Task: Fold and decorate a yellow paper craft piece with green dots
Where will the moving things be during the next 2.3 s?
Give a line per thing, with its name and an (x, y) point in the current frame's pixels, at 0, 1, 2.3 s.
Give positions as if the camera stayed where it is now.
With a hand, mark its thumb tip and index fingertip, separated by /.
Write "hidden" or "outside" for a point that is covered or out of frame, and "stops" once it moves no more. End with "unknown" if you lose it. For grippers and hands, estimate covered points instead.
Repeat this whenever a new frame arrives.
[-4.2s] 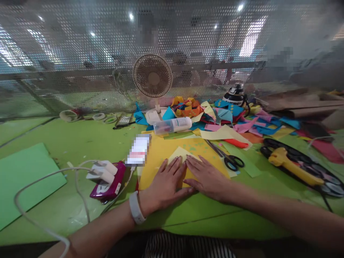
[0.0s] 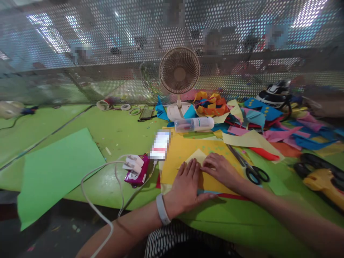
right hand: (201, 168)/(205, 169) (200, 168)/(196, 156) (204, 192)/(200, 167)

